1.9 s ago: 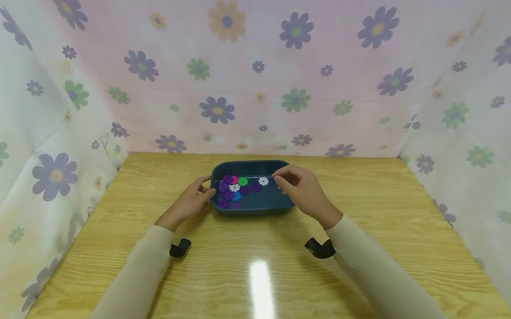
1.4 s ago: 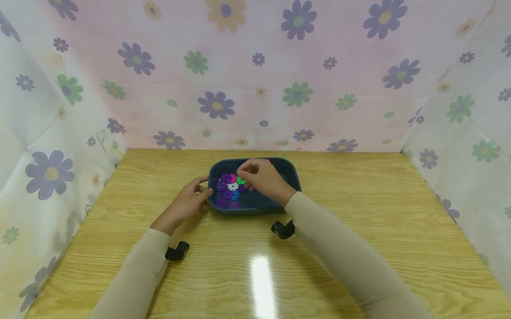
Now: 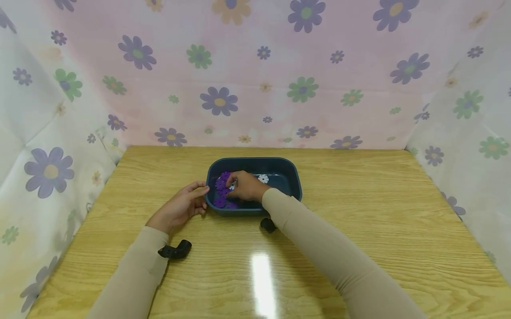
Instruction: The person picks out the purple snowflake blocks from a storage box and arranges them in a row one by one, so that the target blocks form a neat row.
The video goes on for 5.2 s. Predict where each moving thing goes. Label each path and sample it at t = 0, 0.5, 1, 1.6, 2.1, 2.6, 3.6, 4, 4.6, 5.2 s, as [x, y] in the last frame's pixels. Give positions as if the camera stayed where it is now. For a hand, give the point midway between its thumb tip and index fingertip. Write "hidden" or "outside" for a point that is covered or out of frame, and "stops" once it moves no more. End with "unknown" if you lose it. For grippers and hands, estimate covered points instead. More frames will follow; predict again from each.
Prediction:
purple snowflake block: [225, 178] [225, 179] [228, 182] [276, 167] [318, 165] [310, 179] [305, 194] stops
right hand: [230, 194] [231, 195] [233, 191] [282, 168] [324, 164] [317, 178] [312, 193] stops

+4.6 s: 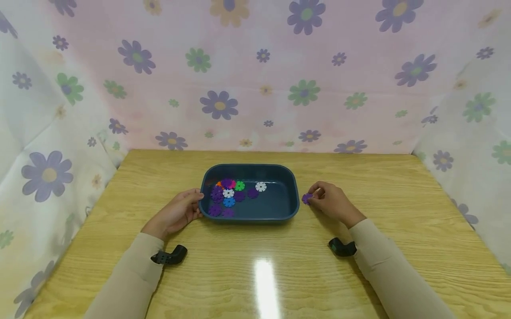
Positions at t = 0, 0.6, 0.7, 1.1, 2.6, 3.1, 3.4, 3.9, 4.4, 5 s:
right hand: [314, 197] [314, 198] [314, 198] [315, 196] [218, 190] [217, 207] [216, 210] [219, 212] [222, 215] [224, 211]

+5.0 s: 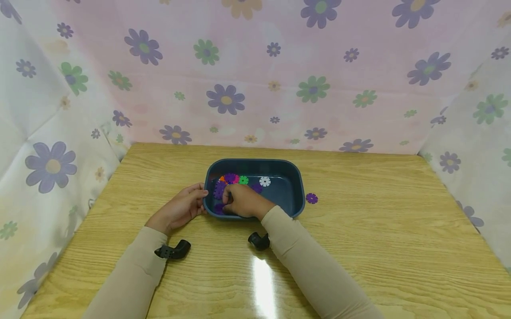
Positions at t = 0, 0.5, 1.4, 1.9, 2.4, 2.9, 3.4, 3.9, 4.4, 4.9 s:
purple snowflake block: [222, 204] [231, 186] [326, 184] [327, 196] stops
right hand: [228, 208] [237, 187] [333, 184] [333, 196] [330, 197] [330, 197] [329, 188] [293, 160] [245, 173] [228, 185]

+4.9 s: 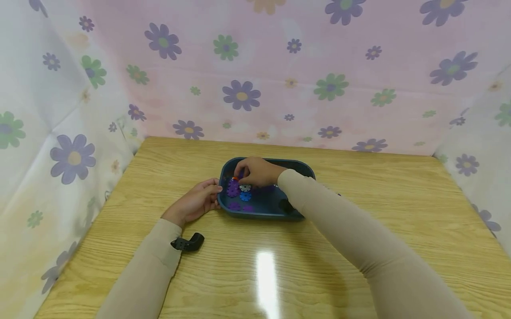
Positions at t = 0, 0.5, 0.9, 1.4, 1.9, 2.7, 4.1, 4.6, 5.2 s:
purple snowflake block: [233, 187] [233, 188] [234, 189] [235, 187] [244, 180] [327, 154] [354, 199] stops
right hand: [241, 181] [237, 185] [239, 188] [241, 187] [253, 176] [335, 152] [360, 197] stops

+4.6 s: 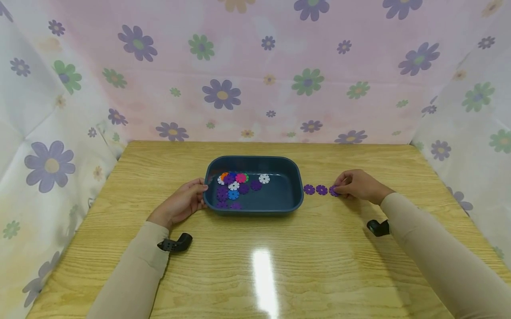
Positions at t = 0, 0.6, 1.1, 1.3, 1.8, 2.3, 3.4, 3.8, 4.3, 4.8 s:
purple snowflake block: [232, 176] [232, 176] [232, 176] [232, 176] [232, 176] [232, 176] [227, 179] [227, 178] [225, 181] [224, 185]
right hand: [340, 190] [340, 190] [337, 180] [330, 166] [287, 157] [248, 168] [231, 180] stops

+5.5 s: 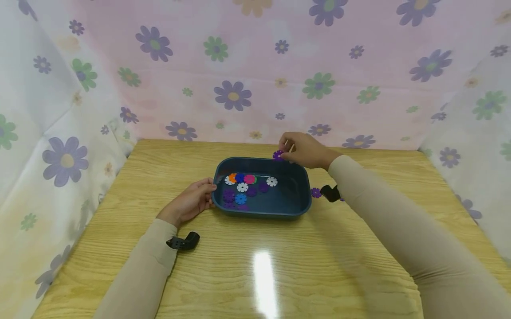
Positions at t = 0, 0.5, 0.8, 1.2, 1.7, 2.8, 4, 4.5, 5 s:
purple snowflake block: [279, 156] [335, 155] [353, 170] [356, 190] [355, 193] stops
right hand: [286, 154] [345, 155] [362, 171] [365, 189] [363, 193] [362, 193] [312, 160] [247, 176] [232, 191]

